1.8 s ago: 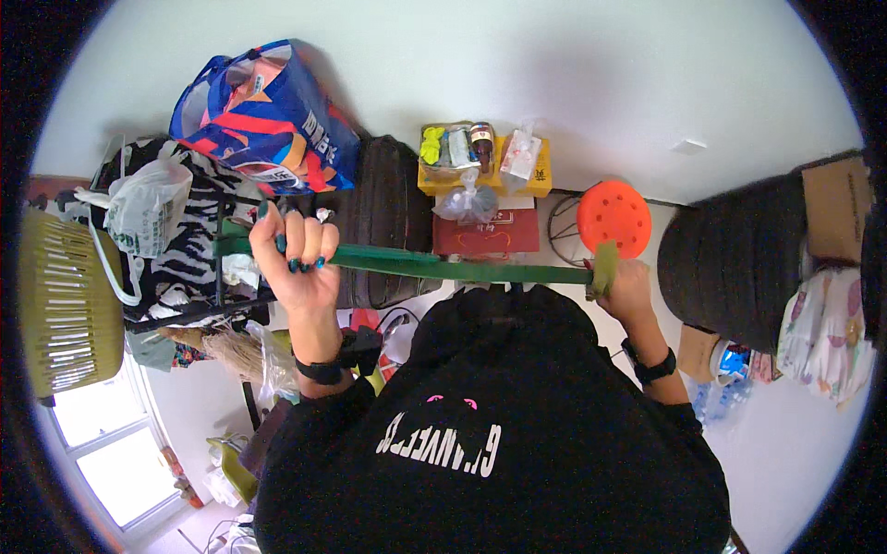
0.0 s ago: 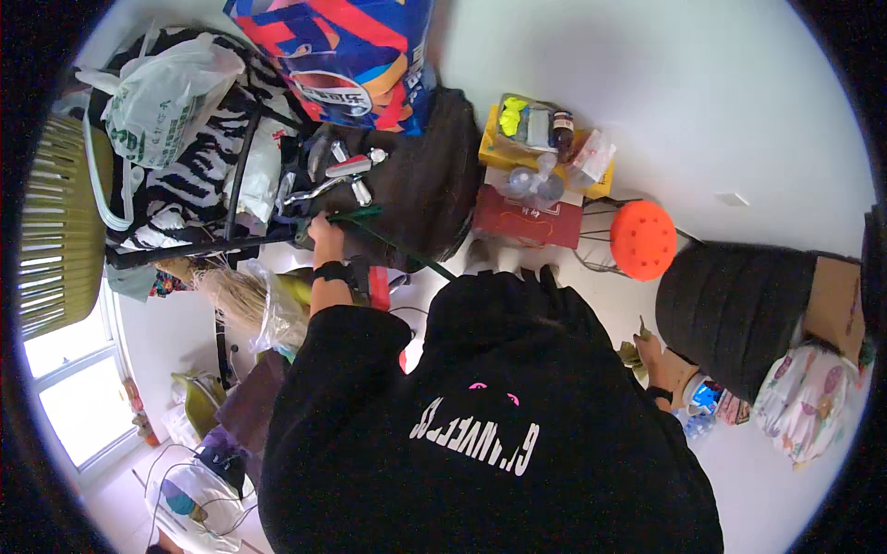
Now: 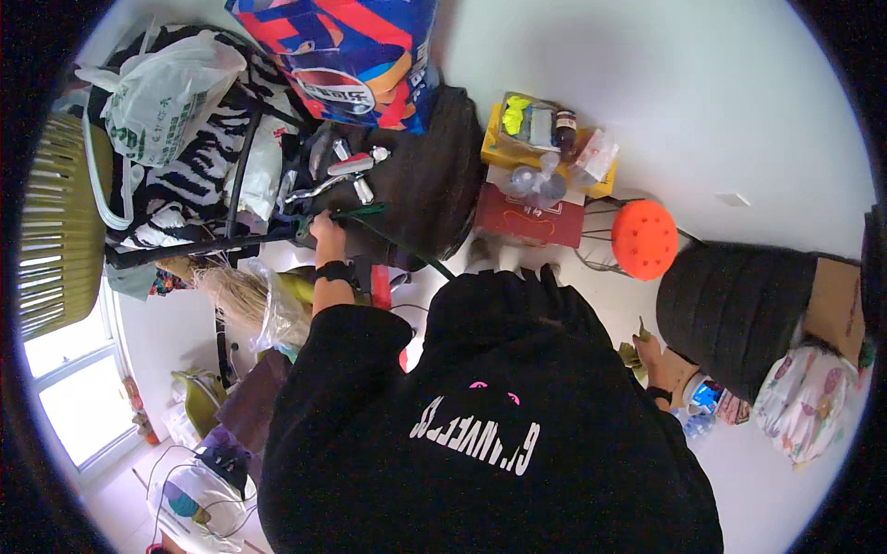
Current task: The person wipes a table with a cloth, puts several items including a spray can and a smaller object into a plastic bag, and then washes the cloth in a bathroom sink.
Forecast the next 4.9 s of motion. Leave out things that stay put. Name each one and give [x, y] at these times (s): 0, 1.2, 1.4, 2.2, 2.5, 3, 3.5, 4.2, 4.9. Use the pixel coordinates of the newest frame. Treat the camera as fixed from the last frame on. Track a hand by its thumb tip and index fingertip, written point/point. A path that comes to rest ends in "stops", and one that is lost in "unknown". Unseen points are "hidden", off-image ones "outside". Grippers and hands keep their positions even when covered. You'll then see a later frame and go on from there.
olive green cloth: [632, 353] [608, 359] [609, 361] [596, 371] [594, 362] [603, 348] [587, 377] [556, 428] [562, 468]
long green plastic toy sword: [402, 247] [392, 236] [392, 236] [392, 236] [395, 240] [391, 232] [394, 220] [394, 220] hidden
silver and red toy figure: [351, 166] [354, 165] [353, 163] [375, 155] [371, 159] [371, 159] [371, 159] [371, 159] hidden
left hand: [322, 204]/[324, 206] [371, 180]/[346, 162] [367, 174]/[348, 161] [375, 164]/[369, 142] [348, 217]/[351, 201] [342, 219]/[354, 200] [346, 188]/[352, 167] [420, 205]/[410, 171] [690, 369]/[710, 363]
right hand: [632, 332]/[637, 336] [598, 361]/[600, 366] [601, 363]/[601, 369] [588, 373]/[588, 381] [587, 365]/[587, 372] [595, 352]/[597, 359] [577, 380]/[577, 387] [568, 426]/[563, 431] [563, 481]/[565, 475]

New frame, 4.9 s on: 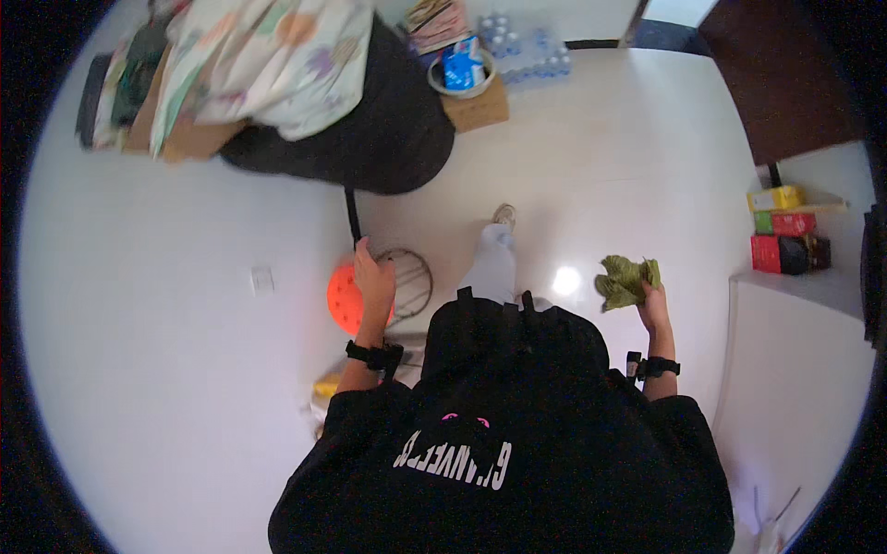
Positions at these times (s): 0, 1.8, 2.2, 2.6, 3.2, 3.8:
olive green cloth: [624, 281] [758, 22] [778, 28] [762, 7] outside outside
left hand: [387, 255]/[363, 231] [751, 14]/[754, 15] [777, 32]/[778, 30] [762, 9]/[764, 8] outside outside
right hand: [643, 271]/[637, 262] [751, 33]/[765, 54] [776, 30]/[784, 45] unknown

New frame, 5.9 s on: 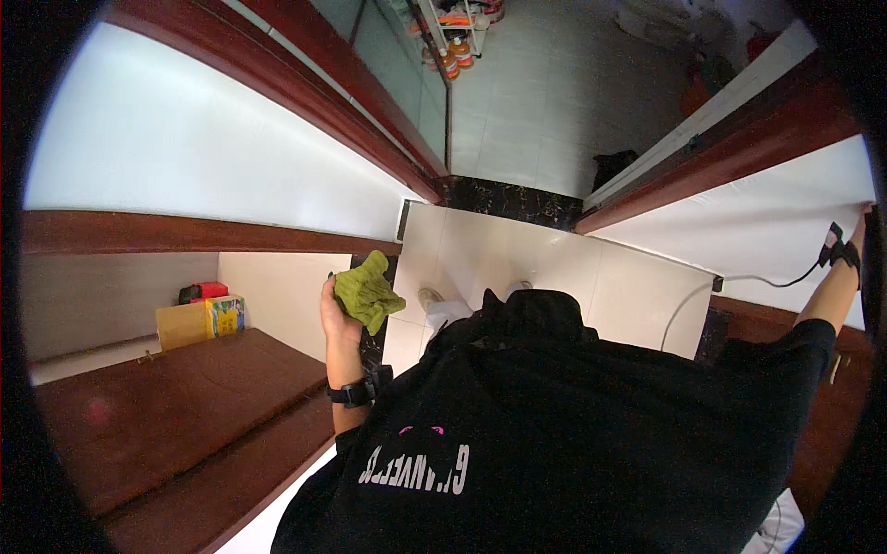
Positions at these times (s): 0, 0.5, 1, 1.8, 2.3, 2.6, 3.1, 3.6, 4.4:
olive green cloth: [367, 291] [386, 275] [382, 276] [396, 255] [480, 223] [583, 188] outside outside hidden
left hand: [335, 271]/[358, 264] [339, 276]/[361, 267] [345, 251]/[371, 244] [355, 229]/[386, 223] [418, 181]/[479, 183] [521, 131]/[558, 128] outside outside unknown

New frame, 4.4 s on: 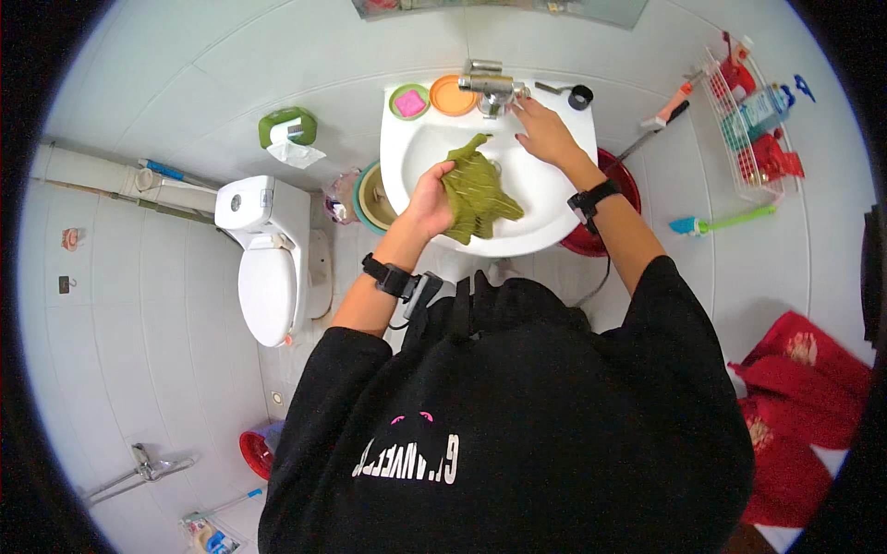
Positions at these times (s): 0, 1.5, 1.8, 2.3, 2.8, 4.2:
olive green cloth: [475, 191] [501, 157] [487, 145] [472, 152] hidden [499, 137]
left hand: [455, 162]/[482, 160] [497, 134]/[512, 138] [482, 132]/[510, 139] [469, 131]/[492, 137] [490, 115]/[495, 119] [477, 122]/[486, 116]
right hand: [524, 133]/[520, 106] [509, 129]/[513, 126] [486, 142]/[491, 131] [484, 144]/[481, 147] [572, 154]/[558, 170] [509, 140]/[506, 131]

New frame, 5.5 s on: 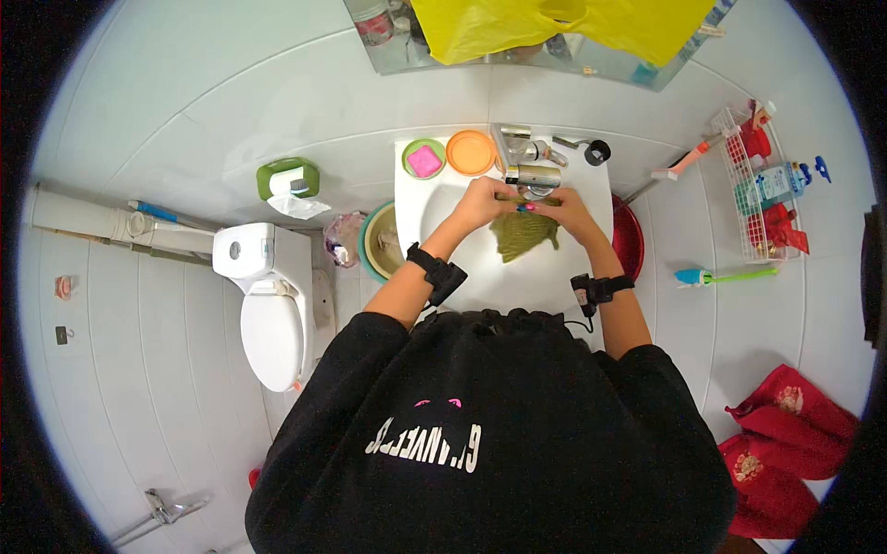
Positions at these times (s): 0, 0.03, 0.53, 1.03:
olive green cloth: [524, 227] [518, 227] [523, 208] [518, 218]
left hand: [512, 211]/[514, 196] [512, 208]/[514, 194] [495, 203]/[495, 192] [516, 203]/[521, 190]
right hand: [530, 205]/[531, 201] [533, 205]/[534, 203] [544, 194]/[542, 195] [532, 226]/[534, 197]

